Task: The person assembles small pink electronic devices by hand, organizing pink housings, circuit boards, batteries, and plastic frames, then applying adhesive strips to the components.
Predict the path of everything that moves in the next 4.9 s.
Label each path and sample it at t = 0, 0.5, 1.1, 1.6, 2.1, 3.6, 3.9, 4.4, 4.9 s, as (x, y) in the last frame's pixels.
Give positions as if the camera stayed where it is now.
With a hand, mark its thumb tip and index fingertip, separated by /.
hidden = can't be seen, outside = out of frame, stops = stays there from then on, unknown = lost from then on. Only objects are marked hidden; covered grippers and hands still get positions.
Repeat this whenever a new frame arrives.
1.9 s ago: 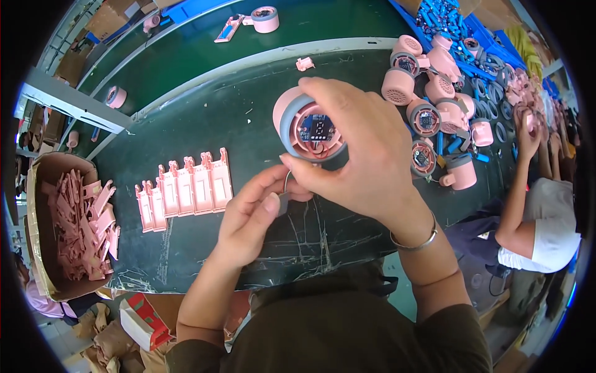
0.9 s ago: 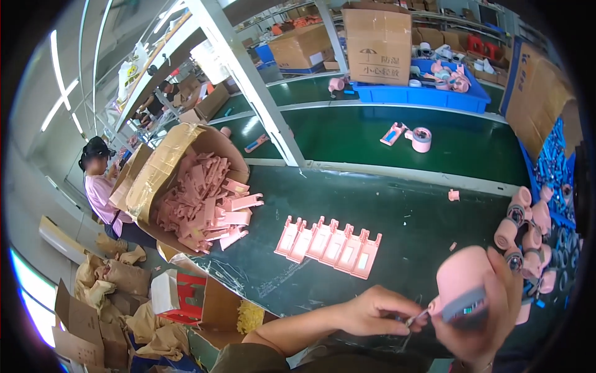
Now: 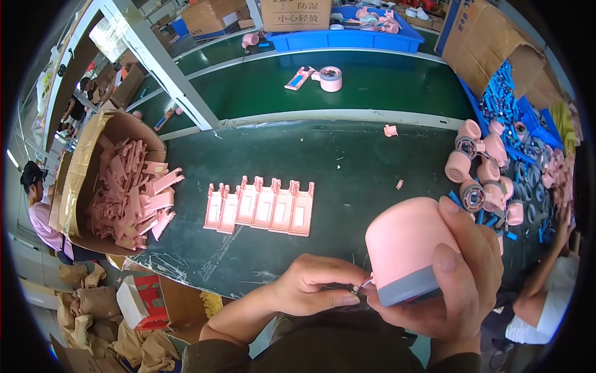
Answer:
pink fan head with grey ring: (414, 252) (384, 209) (349, 144) (336, 139) (386, 76) (358, 166) stops
pink plastic handle frame: (302, 210) (302, 210) (302, 210) (303, 211) (325, 166) stops
left hand: (353, 304)/(368, 282) (348, 289)/(362, 254) (303, 232)/(302, 219) (305, 209)/(302, 201) (298, 98)/(295, 90) (143, 101)/(143, 96) (96, 28)/(95, 31) (59, 66)/(71, 55) (339, 174)/(355, 132)
right hand: (371, 286)/(443, 240) (376, 251)/(408, 186) (340, 161)/(351, 114) (328, 152)/(334, 120) (375, 77)/(388, 67) (398, 184)/(366, 151) (429, 192)/(424, 162) (381, 189)/(379, 171) (387, 224)/(380, 211)

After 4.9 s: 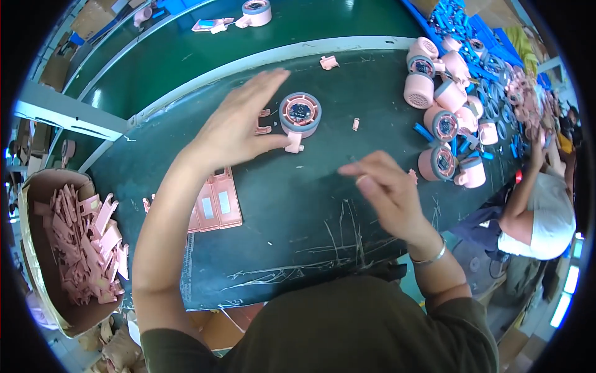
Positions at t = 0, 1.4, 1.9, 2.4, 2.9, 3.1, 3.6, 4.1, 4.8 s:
pink fan head with grey ring: (300, 113) (314, 118) (315, 119) (316, 119) (314, 124) (295, 93) (267, 7) (221, 17) (221, 17)
pink plastic handle frame: (262, 122) (262, 122) (262, 122) (262, 122) (262, 122) (220, 127) (261, 53) (215, 52) (215, 52)
thin metal tool: hidden (346, 131) (347, 132) (355, 120) (364, 108) (360, 118) (353, 133) (248, 124) hidden
left hand: (277, 133)/(284, 75) (314, 152)/(314, 101) (314, 151)/(314, 102) (314, 148)/(317, 101) (314, 160)/(304, 94) (299, 112)/(285, 69) (266, 13)/outside (260, 128)/(265, 122) unknown
right hand: (357, 184)/(344, 169) (354, 138)/(326, 129) (356, 140)/(326, 129) (360, 143)/(326, 126) (380, 123)/(363, 103) (369, 135)/(359, 118) (364, 143)/(353, 127) (276, 153)/(273, 130) (341, 203)/(335, 188)

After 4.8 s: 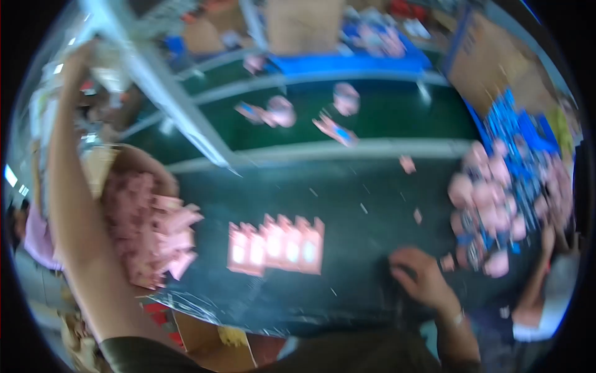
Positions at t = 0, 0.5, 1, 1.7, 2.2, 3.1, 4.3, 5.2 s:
pink fan head with grey ring: (469, 254) (469, 254) (469, 254) (472, 309) (466, 289) (461, 322) (436, 231) (359, 103)
pink plastic handle frame: (311, 247) (311, 247) (311, 247) (311, 247) (311, 247) (311, 247) (382, 260) (316, 112)
left hand: (113, 37)/(114, 35) (241, 239)/(233, 218) (300, 239)/(290, 216) (453, 317)/(478, 262) (423, 307)/(434, 299) (395, 329)/(408, 311) (396, 255)/(387, 250) (319, 114)/(315, 102)
right hand: (398, 273)/(398, 261) (388, 288)/(387, 274) (465, 271)/(478, 257) (494, 322)/(486, 277) (477, 309)/(474, 255) (460, 325)/(473, 296) (440, 263)/(448, 214) (378, 123)/(387, 109)

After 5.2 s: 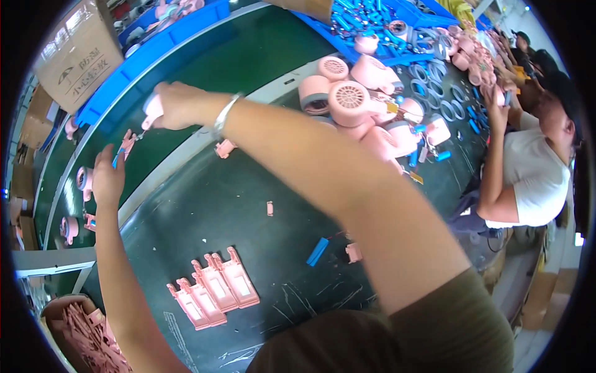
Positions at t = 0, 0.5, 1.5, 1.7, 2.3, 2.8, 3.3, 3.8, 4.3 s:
pink fan head with grey ring: (155, 105) (139, 117) stops
pink fan head with grey ring: (350, 103) (368, 56) (309, 183) (327, 189) (440, 333) (328, 195) (276, 171) (195, 80) (162, 101)
pink plastic handle frame: (125, 149) (109, 166) stops
pink plastic handle frame: (238, 279) (238, 279) (238, 279) (238, 279) (238, 279) (238, 279) (235, 252) (135, 127) (125, 134)
left hand: (119, 157)/(111, 148) (167, 202)/(159, 177) (282, 281)/(262, 277) (289, 307)/(273, 300) (328, 360)/(333, 351) (287, 344)/(285, 330) (242, 273)/(231, 266) (133, 138)/(125, 136) (165, 183)/(157, 159)
right hand: (157, 131)/(166, 100) (377, 78)/(368, 34) (354, 287)/(310, 160) (342, 290)/(321, 172) outside (307, 316)/(265, 257) (277, 250)/(243, 196) (190, 112)/(192, 80) (349, 197)/(324, 184)

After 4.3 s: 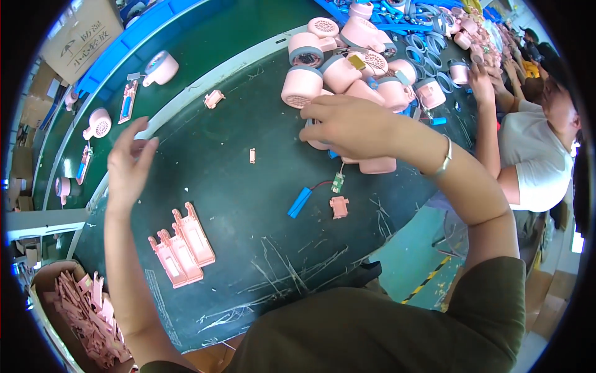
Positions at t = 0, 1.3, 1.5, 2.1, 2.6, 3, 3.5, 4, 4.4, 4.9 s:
pink fan head with grey ring: (319, 135) (226, 154) (226, 165) (194, 130) (184, 134) (147, 77) (192, 28) (186, 36) stops
pink fan head with grey ring: (302, 87) (302, 87) (302, 87) (302, 87) (302, 87) (302, 87) (302, 87) (302, 87) (285, 102) (260, 146)
pink plastic handle frame: (197, 237) (197, 237) (197, 237) (197, 237) (195, 230) (150, 166) (157, 77) (147, 90) stops
left hand: (151, 141)/(145, 119) (233, 279)/(240, 254) (245, 285)/(243, 260) (203, 262)/(190, 243) (196, 236)/(190, 227) (148, 181)/(142, 173) (149, 85)/(148, 75) (218, 133)/(213, 112) (259, 181)/(243, 152) (280, 196)/(266, 190)
right hand: (332, 151)/(305, 136) (233, 219)/(203, 137) (230, 237)/(193, 144) (184, 193)/(151, 137) (176, 174)/(152, 138) (128, 84)/(132, 51) (185, 39)/(190, 22) (304, 91)/(283, 62) (290, 129)/(274, 82) (268, 155)/(258, 117)

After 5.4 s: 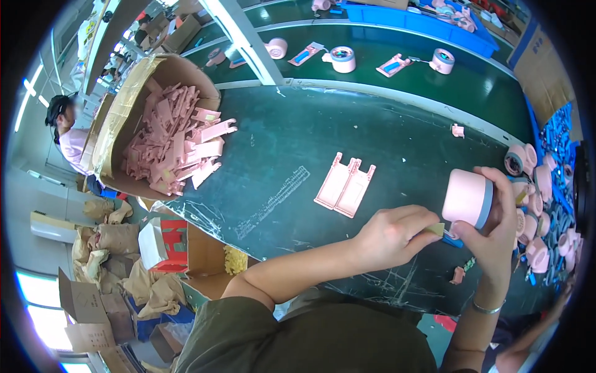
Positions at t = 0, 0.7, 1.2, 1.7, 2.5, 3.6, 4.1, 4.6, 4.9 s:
pink fan head with grey ring: (468, 199) (487, 193) (404, 131) (408, 149) (430, 159) (447, 135) (450, 78) (458, 49) (471, 74)
pink plastic handle frame: (354, 190) (354, 190) (352, 191) (356, 189) (381, 195) (393, 197) (409, 130) (423, 85) (423, 89)
left hand: (432, 235)/(436, 223) (400, 280)/(410, 259) (350, 196)/(341, 184) (355, 193)/(345, 189) (398, 204)/(402, 188) (402, 179)/(401, 169) (420, 109)/(415, 101) (429, 63)/(423, 57) (419, 69)/(411, 50)
right hand: (458, 222)/(487, 169) (442, 212)/(510, 169) (386, 148)/(410, 111) (400, 168)/(414, 133) (417, 181)/(435, 138) (437, 157)/(453, 113) (445, 98)/(453, 63) (445, 56)/(461, 43) (459, 70)/(470, 69)

